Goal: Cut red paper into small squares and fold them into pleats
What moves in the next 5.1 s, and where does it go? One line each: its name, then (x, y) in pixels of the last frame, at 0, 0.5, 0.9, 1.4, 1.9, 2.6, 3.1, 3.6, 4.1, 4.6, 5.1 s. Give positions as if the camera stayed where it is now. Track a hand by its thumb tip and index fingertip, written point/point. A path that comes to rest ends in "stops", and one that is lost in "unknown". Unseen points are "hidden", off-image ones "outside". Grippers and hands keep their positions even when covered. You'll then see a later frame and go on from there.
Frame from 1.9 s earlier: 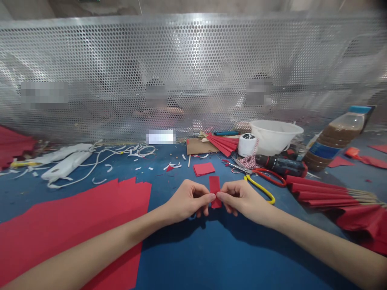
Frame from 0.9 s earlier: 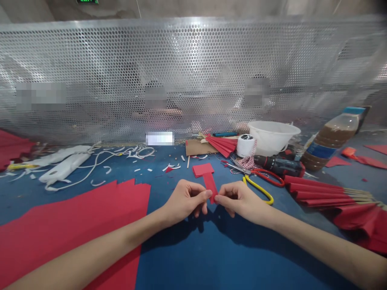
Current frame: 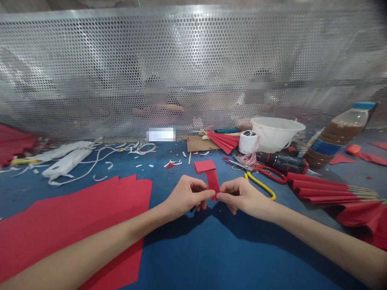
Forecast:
small folded red paper strip: (213, 184) (213, 184) (214, 186) (218, 195) (219, 197) (218, 190) (215, 195) (215, 194) (215, 191) (213, 186) (211, 185)
left hand: (216, 192)/(212, 201) (217, 192)/(211, 201) (218, 198)/(213, 205) (220, 208)/(216, 214) (220, 208)/(212, 216) (217, 201)/(213, 205) (216, 193)/(212, 204) (215, 190)/(213, 202) (214, 187)/(213, 202) (213, 183)/(205, 201) (214, 185)/(210, 188)
right hand: (215, 196)/(222, 207) (215, 197)/(223, 209) (217, 192)/(221, 204) (219, 188)/(224, 196) (221, 184)/(224, 189) (221, 181)/(226, 189) (216, 190)/(223, 200) (215, 195)/(228, 208) (215, 197)/(223, 214) (212, 197)/(223, 208) (214, 194)/(217, 201)

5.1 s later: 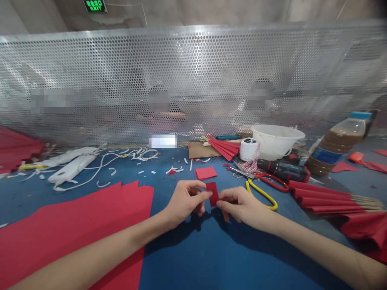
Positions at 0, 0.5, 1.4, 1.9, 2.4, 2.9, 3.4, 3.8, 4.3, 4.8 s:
small folded red paper strip: (213, 193) (214, 194) (216, 199) (214, 203) (214, 203) (219, 211) (215, 213) (218, 222) (225, 211) (218, 215)
left hand: (215, 194)/(211, 196) (211, 194)/(215, 193) (217, 199)/(215, 194) (218, 202)/(214, 209) (218, 201)/(216, 208) (219, 207)/(217, 213) (215, 208)/(212, 214) (216, 214)/(214, 221) (208, 196)/(201, 204) (219, 207)/(215, 217)
right hand: (215, 202)/(218, 210) (221, 188)/(217, 188) (217, 202)/(218, 204) (216, 210)/(220, 217) (218, 206)/(223, 216) (220, 206)/(223, 214) (217, 205)/(221, 211) (219, 217)/(230, 223) (225, 207)/(234, 214) (219, 210)/(226, 219)

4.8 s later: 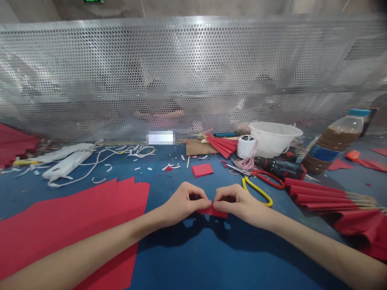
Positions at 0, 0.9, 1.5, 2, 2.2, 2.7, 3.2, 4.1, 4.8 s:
small folded red paper strip: (212, 211) (212, 196) (204, 178) (216, 181) (214, 185) (209, 196) stops
left hand: (213, 203)/(209, 213) (202, 190)/(196, 201) (201, 178)/(202, 188) (207, 187)/(207, 180) (209, 188)/(207, 186) (211, 194)/(210, 199) (213, 198)/(212, 196) (209, 194)/(214, 188) (210, 194)/(211, 201)
right hand: (214, 207)/(220, 215) (222, 192)/(234, 200) (214, 197)/(217, 212) (217, 183)/(223, 196) (214, 188)/(215, 197) (211, 194)/(214, 200) (214, 196)/(214, 197) (210, 197)/(211, 195) (211, 199)/(209, 195)

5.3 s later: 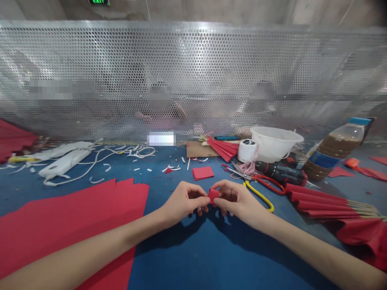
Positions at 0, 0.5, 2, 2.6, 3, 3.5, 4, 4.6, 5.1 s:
small folded red paper strip: (213, 196) (215, 196) (215, 200) (216, 202) (216, 202) (216, 204) (217, 203) (214, 201) (211, 193)
left hand: (211, 200)/(211, 205) (212, 200)/(211, 205) (211, 203)/(210, 210) (212, 203)/(212, 209) (212, 202)/(213, 208) (213, 203)/(212, 208) (211, 203)/(211, 208) (209, 199)/(209, 206) (207, 192)/(206, 199)
right hand: (212, 200)/(211, 194) (213, 199)/(210, 196) (213, 201)/(215, 214) (213, 206)/(217, 217) (213, 206)/(219, 217) (213, 206)/(217, 218) (213, 206)/(216, 217) (212, 202)/(214, 215) (211, 203)/(211, 187)

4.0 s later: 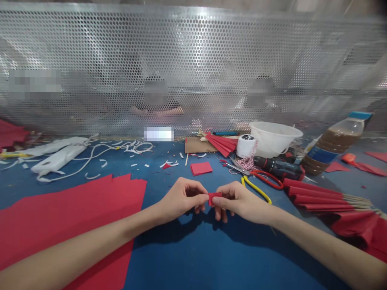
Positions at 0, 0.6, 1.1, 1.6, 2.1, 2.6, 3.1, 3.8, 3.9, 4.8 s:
small folded red paper strip: (215, 198) (212, 196) (209, 189) (213, 188) (217, 204) (218, 206) (218, 208) (217, 208) (216, 208) (214, 206)
left hand: (209, 198)/(209, 203) (207, 194)/(207, 201) (205, 187)/(204, 194) (209, 196)/(209, 199) (211, 195)/(210, 200) (211, 198)/(210, 202) (211, 201)/(209, 203) (212, 201)/(209, 205) (211, 201)/(209, 205) (211, 197)/(207, 203)
right hand: (211, 201)/(213, 212) (210, 197)/(212, 209) (209, 198)/(209, 183) (215, 184)/(210, 187) (211, 196)/(212, 211) (211, 197)/(212, 212) (210, 199)/(211, 214) (211, 195)/(212, 205) (211, 197)/(212, 205) (209, 199)/(216, 207)

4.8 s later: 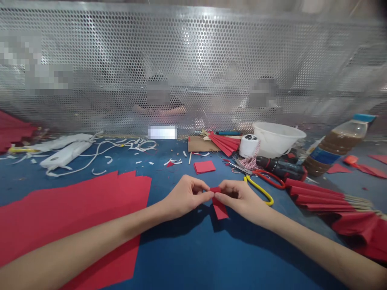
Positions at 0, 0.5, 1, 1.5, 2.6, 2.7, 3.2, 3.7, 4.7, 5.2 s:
small folded red paper strip: (219, 204) (215, 201) (214, 203) (216, 203) (215, 208) (215, 209) (214, 208) (217, 209) (221, 214) (217, 217)
left hand: (216, 194)/(212, 200) (217, 192)/(212, 199) (219, 193)/(212, 206) (218, 194)/(211, 203) (215, 197)/(211, 205) (216, 197)/(211, 205) (217, 197)/(213, 205) (217, 197)/(212, 207) (217, 200)/(215, 208) (214, 202)/(213, 210)
right hand: (215, 197)/(221, 204) (215, 208)/(221, 217) (215, 206)/(221, 214) (216, 207)/(224, 215) (216, 199)/(223, 209) (216, 199)/(223, 209) (217, 199)/(222, 210) (216, 199)/(222, 209) (217, 199)/(221, 204) (215, 203)/(220, 210)

